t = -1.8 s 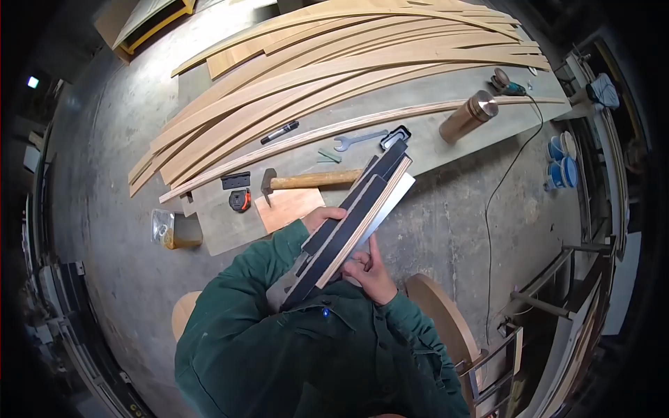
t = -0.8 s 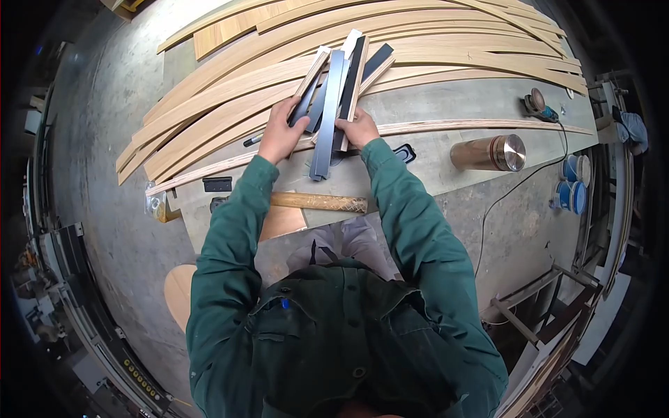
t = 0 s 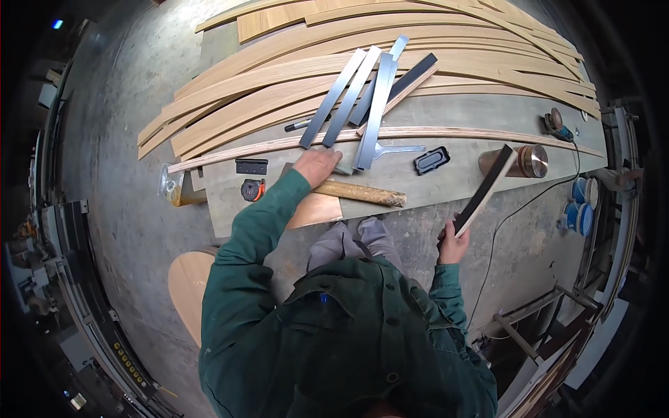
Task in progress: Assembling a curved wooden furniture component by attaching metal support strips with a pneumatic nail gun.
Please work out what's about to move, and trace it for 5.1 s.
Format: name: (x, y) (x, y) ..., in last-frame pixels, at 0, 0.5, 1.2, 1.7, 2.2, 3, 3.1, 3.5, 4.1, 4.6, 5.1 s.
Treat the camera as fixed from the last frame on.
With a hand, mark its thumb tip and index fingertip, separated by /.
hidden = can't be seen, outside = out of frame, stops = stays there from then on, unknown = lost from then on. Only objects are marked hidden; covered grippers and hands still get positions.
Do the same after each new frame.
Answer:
thick black-faced wooden strip: (485, 191) (448, 203) (390, 96) (410, 152) (417, 315) outside outside outside outside outside outside
blue-grey metal-faced strip: (375, 111) (375, 111) (375, 111) (405, 137) (417, 315) outside outside outside outside outside outside
black perforated metal hinge: (251, 166) (251, 166) (259, 162) (229, 155) (367, 200) (380, 405) (381, 408) outside outside outside outside
pale green strip of nails: (341, 169) (251, 158) (254, 161) hidden hidden hidden hidden hidden outside outside outside
left hand: (331, 164)/(334, 159) (242, 177)/(248, 151) (247, 172)/(252, 155) (225, 164)/(221, 149) (357, 207)/(362, 201) (381, 405)/(375, 400) (383, 409)/(376, 403) outside/(386, 417) outside outside outside
right hand: (448, 222)/(454, 215) (415, 230)/(419, 224) (368, 134)/(406, 121) (378, 177)/(380, 164) (372, 327)/(389, 310) (352, 411)/(354, 408) (353, 416)/(356, 414) outside outside outside outside

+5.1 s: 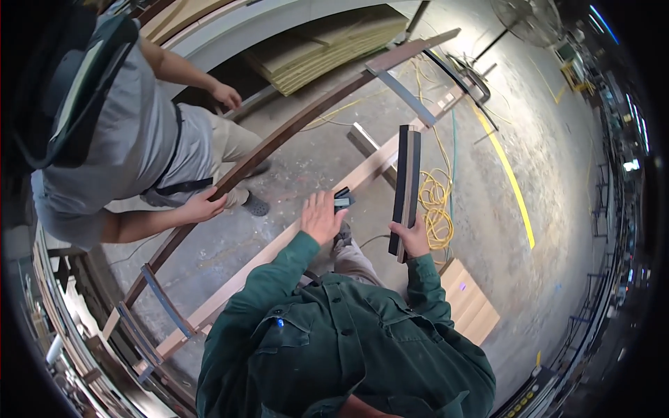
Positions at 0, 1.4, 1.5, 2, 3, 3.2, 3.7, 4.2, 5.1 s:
thick black-faced wooden strip: (413, 191) (358, 112) (361, 113) (368, 111) stops
blue-grey metal-faced strip: (401, 190) (374, 100) (376, 98) (280, 196) (248, 227) (249, 224) (242, 222) stops
black perforated metal hinge: (342, 200) (370, 171) (369, 172) (371, 170) (369, 174) (372, 172) (370, 172) (369, 184) (325, 235)
pale green strip of nails: (342, 202) (356, 166) (350, 167) (269, 253) (241, 239) (237, 242) (332, 201) (354, 187) (311, 248)
pale green strip of nails: hidden (370, 169) (369, 169) (372, 167) (368, 168) (371, 168) (379, 150) hidden hidden
left hand: (345, 211)/(333, 194) (359, 171)/(352, 163) (350, 173)/(343, 166) (274, 249)/(271, 247) (251, 234)/(247, 232) (247, 237)/(237, 233) (340, 208)/(332, 190) (367, 199)/(351, 176) (325, 241)/(328, 241)
right hand: (391, 225)/(400, 209) (391, 133)/(396, 112) (393, 132)/(398, 111) (311, 228)/(308, 213) (378, 177)/(369, 161) (379, 172)/(370, 162) (380, 160)/(376, 149) (383, 196)/(376, 175) (344, 232)/(345, 230)

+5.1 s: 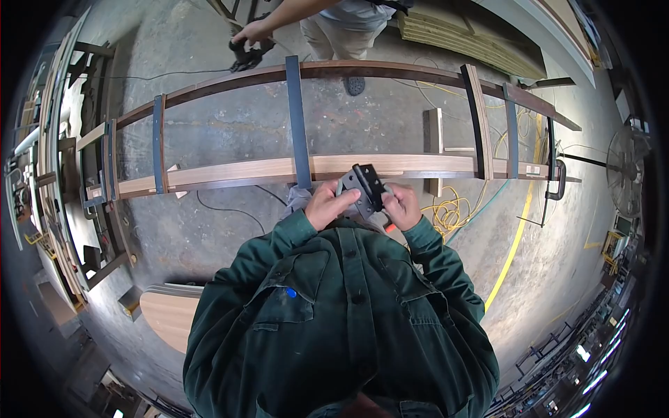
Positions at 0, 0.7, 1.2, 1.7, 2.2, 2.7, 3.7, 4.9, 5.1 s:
black perforated metal hinge: (363, 188) (359, 152) (359, 152) (361, 149) (361, 151) (361, 152) (349, 152) stops
pale green strip of nails: (340, 188) (341, 143) (339, 142) (345, 135) (346, 136) (346, 137) (332, 139) (282, 142) (278, 143)
pale green strip of nails: hidden (376, 135) (386, 149) (392, 150) (398, 150) (404, 151) (374, 147) stops
left hand: (358, 192)/(358, 194) (341, 156)/(335, 141) (340, 156)/(332, 143) (335, 158)/(336, 139) (337, 156)/(338, 138) (338, 158)/(343, 131) (326, 159)/(330, 136) (297, 150)/(281, 126) (293, 150)/(281, 130)
right hand: (380, 199)/(380, 197) (370, 141)/(372, 135) (380, 158)/(385, 148) (339, 176)/(335, 162) (341, 175)/(337, 164) (400, 157)/(403, 149) (365, 155)/(374, 143) stops

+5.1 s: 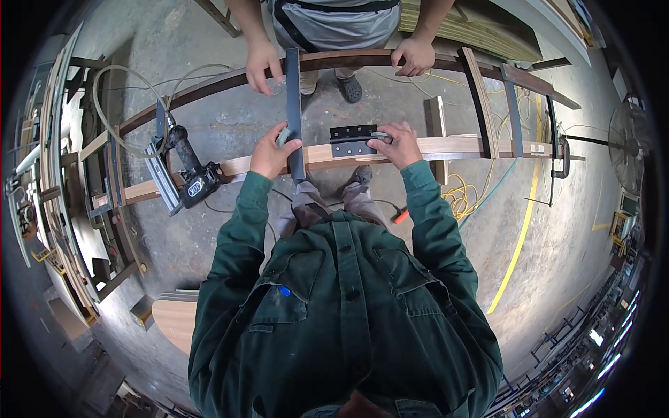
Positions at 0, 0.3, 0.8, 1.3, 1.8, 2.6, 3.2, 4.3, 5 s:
blue-grey metal-faced strip: (295, 113) (294, 113) (296, 113) (301, 100) (301, 100) (297, 108) (294, 108) (289, 113) (287, 112)
black perforated metal hinge: (353, 141) (354, 141) (353, 141) (353, 140) (371, 140) (354, 140) stops
pale green strip of nails: (283, 137) (283, 137) (282, 133) (313, 118) (376, 131) (318, 160) (315, 161) (295, 174) (297, 174)
pale green strip of nails: (379, 135) (379, 135) (380, 135) (381, 135) (357, 142) (318, 154) stops
left hand: (299, 143)/(285, 124) (299, 143)/(285, 125) (297, 138)/(283, 118) (325, 117)/(321, 104) (377, 137)/(380, 125) (308, 165)/(315, 155) (302, 161)/(312, 155) (300, 175)/(282, 150) (303, 176)/(280, 149)

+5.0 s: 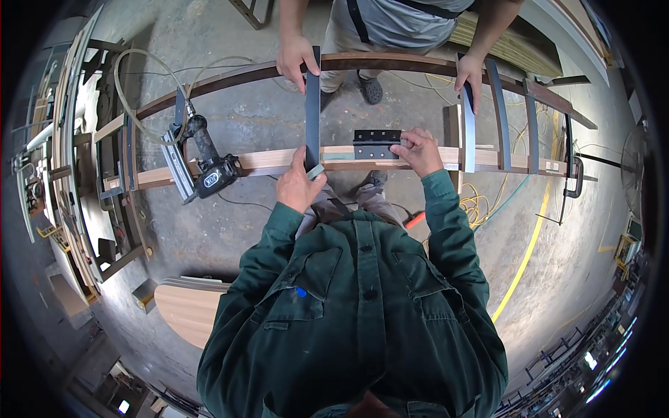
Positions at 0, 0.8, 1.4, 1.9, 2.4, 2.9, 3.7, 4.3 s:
left hand: (321, 175)/(300, 146) (317, 181)/(295, 151) (322, 179)/(299, 144) (320, 185)/(326, 147) (322, 178)/(323, 142) stops

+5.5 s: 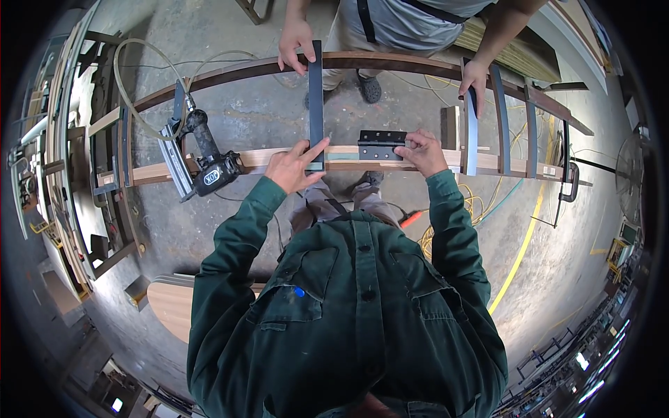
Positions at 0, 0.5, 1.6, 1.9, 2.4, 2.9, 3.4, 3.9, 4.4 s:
blue-grey metal-faced strip: (316, 107) (314, 106) (317, 105) (319, 103) (318, 104) (321, 104) (317, 104) (319, 82) (319, 82)
pale green strip of nails: (315, 166) (314, 167) (317, 166) (322, 165) (325, 166) (323, 165) (315, 163) (297, 219) hidden
left hand: (319, 175)/(328, 139) (319, 175)/(327, 140) (320, 175)/(328, 139) (325, 175)/(333, 140) (327, 176)/(334, 141) (322, 177)/(333, 140) (320, 181)/(326, 138) (298, 222)/(302, 208) (239, 242)/(241, 238)
right hand: (397, 151)/(405, 140) (398, 151)/(406, 123) (399, 152)/(405, 125) (410, 148)/(422, 125) (351, 158)/(353, 148) (334, 174)/(339, 174) (353, 182)/(357, 183) (292, 160)/(275, 149) (228, 144)/(224, 144)

